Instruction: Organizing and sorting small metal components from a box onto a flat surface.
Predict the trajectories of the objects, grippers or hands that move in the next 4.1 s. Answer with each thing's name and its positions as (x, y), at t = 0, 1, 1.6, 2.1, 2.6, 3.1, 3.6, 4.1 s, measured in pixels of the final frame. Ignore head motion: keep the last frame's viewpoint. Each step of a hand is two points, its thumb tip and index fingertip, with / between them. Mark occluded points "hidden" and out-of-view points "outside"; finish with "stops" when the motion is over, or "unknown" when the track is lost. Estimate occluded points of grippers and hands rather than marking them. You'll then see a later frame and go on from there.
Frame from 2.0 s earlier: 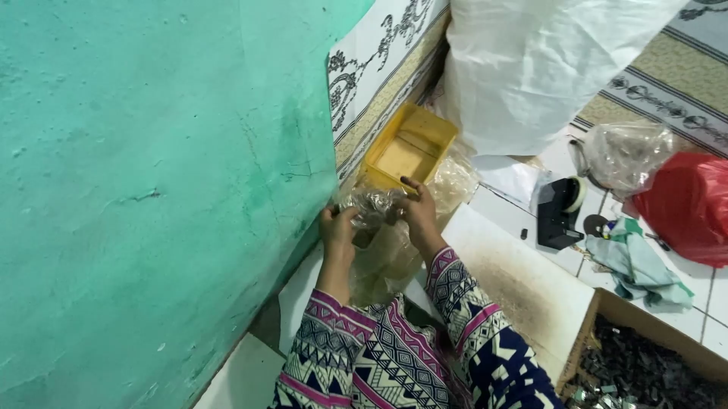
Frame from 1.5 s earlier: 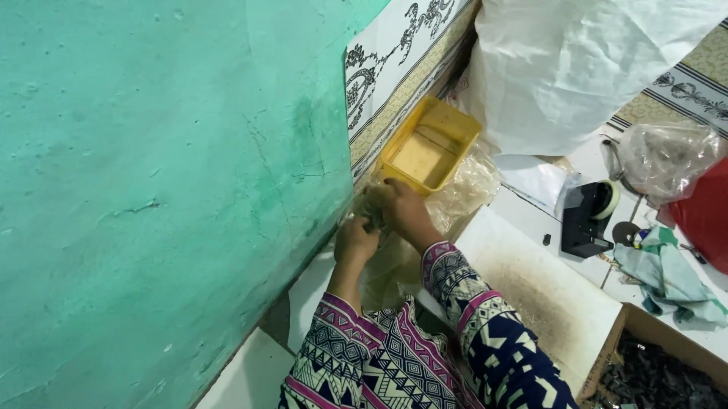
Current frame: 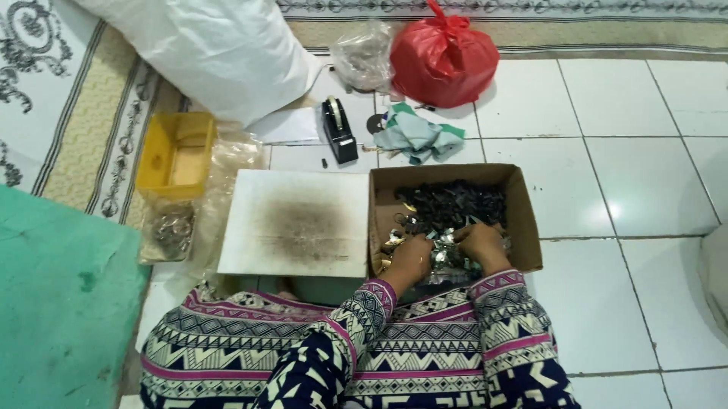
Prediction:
bunch of small silver metal plates: hidden (435, 242) (438, 239) (436, 237) (434, 234) (355, 221) (295, 221) (292, 222)
left hand: (424, 255)/(428, 251) (428, 251)/(427, 244) (439, 248)/(432, 239) (439, 246)/(427, 233) (433, 239)/(426, 229) (354, 226)/(350, 216) (288, 218)/(288, 210) (275, 212)/(276, 206)
right hand: (462, 249)/(458, 240) (448, 245)/(447, 241) (444, 242)/(444, 236) (444, 237)/(443, 229) (440, 234)/(443, 227) (363, 220)/(368, 210) (302, 222)/(297, 214) (346, 211)/(340, 194)

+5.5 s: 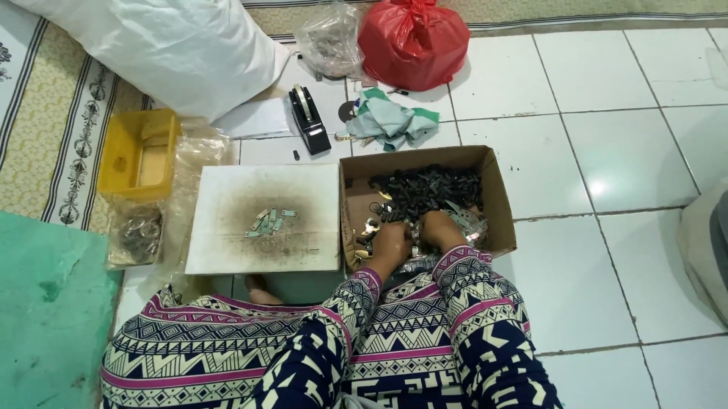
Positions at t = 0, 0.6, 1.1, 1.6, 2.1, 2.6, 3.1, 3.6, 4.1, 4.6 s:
bunch of small silver metal plates: (414, 235) (412, 226) (398, 220) (291, 235) (265, 228) hidden hidden hidden hidden hidden
bunch of small silver metal plates: hidden hidden hidden hidden hidden hidden (418, 234) (417, 230) (419, 218) (419, 218)
left hand: (406, 242)/(407, 237) (405, 224)/(404, 224) (397, 226)/(389, 215) (286, 237)/(285, 226) (241, 218)/(240, 203) (373, 238)/(376, 222) (411, 243)/(411, 230) (413, 237)/(413, 235) (422, 230)/(414, 218) (416, 219)/(409, 212)
right hand: (424, 238)/(424, 234) (420, 223)/(423, 218) (407, 222)/(408, 215) (293, 236)/(299, 225) (309, 221)/(305, 207) (435, 240)/(433, 230) (426, 251)/(423, 233) (424, 244)/(423, 238) (426, 224)/(426, 221) (426, 218)/(427, 216)

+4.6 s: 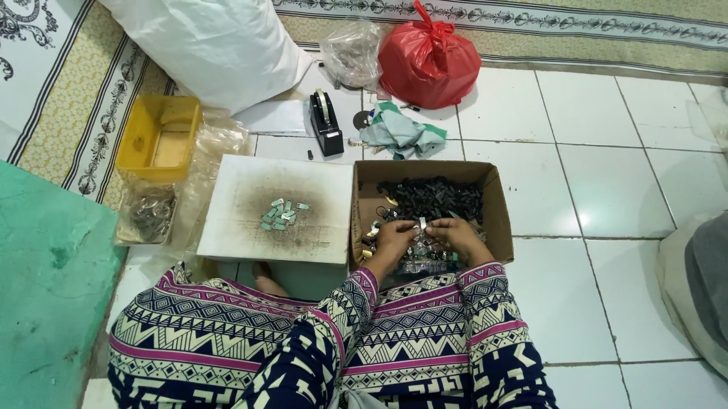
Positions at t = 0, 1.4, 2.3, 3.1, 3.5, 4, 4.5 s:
bunch of small silver metal plates: (421, 228) (273, 213) hidden hidden hidden hidden hidden
left hand: (418, 230)/(411, 222) (270, 215)/(266, 214) (344, 222)/(347, 199) (412, 253)/(414, 247) (413, 245)/(412, 238) (414, 229)/(410, 221) (413, 220)/(406, 212)
right hand: (428, 230)/(429, 228) (271, 214)/(275, 211) (423, 239)/(425, 230) (425, 256)/(427, 242) (424, 243)/(422, 239) (420, 223)/(424, 223) (422, 222)/(425, 216)

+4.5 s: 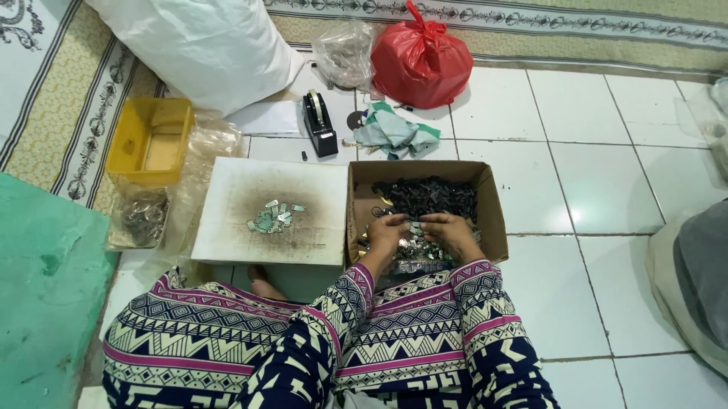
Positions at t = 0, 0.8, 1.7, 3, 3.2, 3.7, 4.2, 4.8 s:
bunch of small silver metal plates: (414, 227) (388, 220) (256, 218) hidden hidden hidden hidden hidden
bunch of small silver metal plates: hidden hidden hidden hidden (414, 247) (420, 239) (427, 233) (338, 223)
left hand: (410, 224)/(402, 216) (386, 222)/(379, 210) (237, 212)/(241, 199) (409, 265)/(410, 255) (410, 259)/(410, 253) (419, 243)/(412, 234) (423, 231)/(417, 228) (332, 226)/(331, 208)
right hand: (419, 227)/(422, 220) (389, 223)/(393, 215) (274, 216)/(261, 207) (419, 263)/(423, 258) (418, 261)/(419, 257) (425, 239)/(426, 237) (431, 234)/(433, 231) (342, 227)/(347, 214)

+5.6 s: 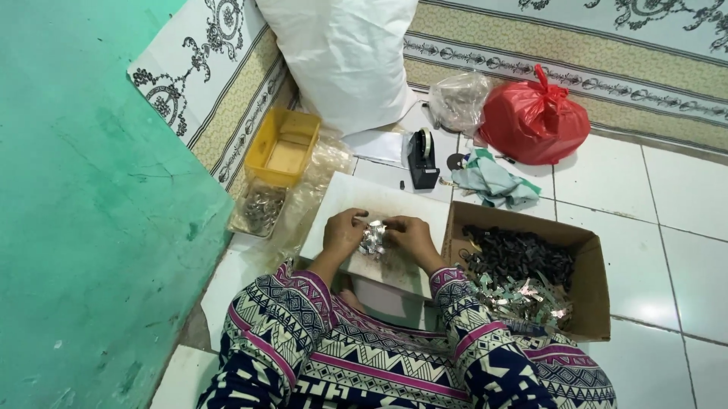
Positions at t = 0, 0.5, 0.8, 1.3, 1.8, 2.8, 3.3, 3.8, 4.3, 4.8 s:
bunch of small silver metal plates: hidden hidden hidden hidden (498, 283) (507, 270) (510, 265) (503, 252) (399, 229) (368, 228)
left hand: (362, 226)/(365, 216) (437, 257)/(440, 242) (493, 296)/(499, 287) (490, 297)/(490, 290) (485, 291)/(492, 289) (507, 272)/(494, 267) (511, 269)/(502, 261) (502, 250)/(495, 248) (395, 227)/(392, 222) (354, 222)/(356, 215)
right hand: (387, 235)/(384, 224) (511, 277)/(506, 266) (510, 296)/(508, 288) (501, 296)/(502, 287) (503, 300)/(501, 294) (508, 273)/(509, 272) (515, 268)/(513, 268) (505, 257)/(507, 253) (403, 233)/(404, 226) (378, 232)/(375, 221)

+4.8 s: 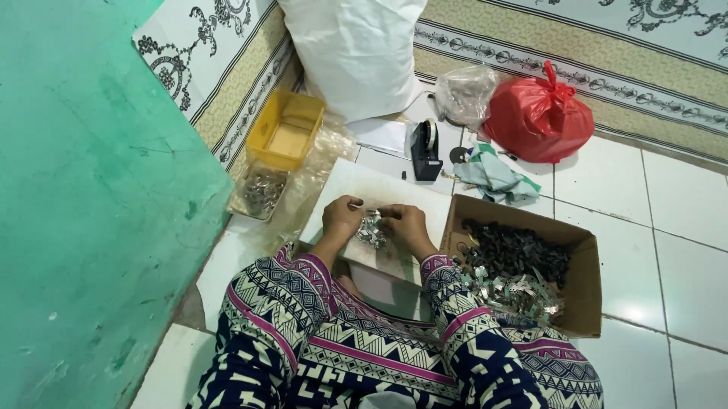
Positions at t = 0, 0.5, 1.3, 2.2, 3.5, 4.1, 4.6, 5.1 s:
bunch of small silver metal plates: hidden hidden hidden (499, 284) (422, 230) (381, 223) hidden hidden
left hand: (359, 211)/(360, 205) (416, 236)/(421, 225) (483, 290)/(492, 283) (492, 282)/(487, 278) (412, 233)/(413, 226) (369, 215)/(370, 206) (455, 256)/(459, 241) (484, 295)/(478, 281)
right hand: (383, 223)/(381, 212) (483, 253)/(479, 242) (503, 306)/(498, 284) (506, 290)/(506, 287) (425, 233)/(424, 233) (396, 229)/(394, 219) (513, 280)/(513, 271) (495, 304)/(490, 282)

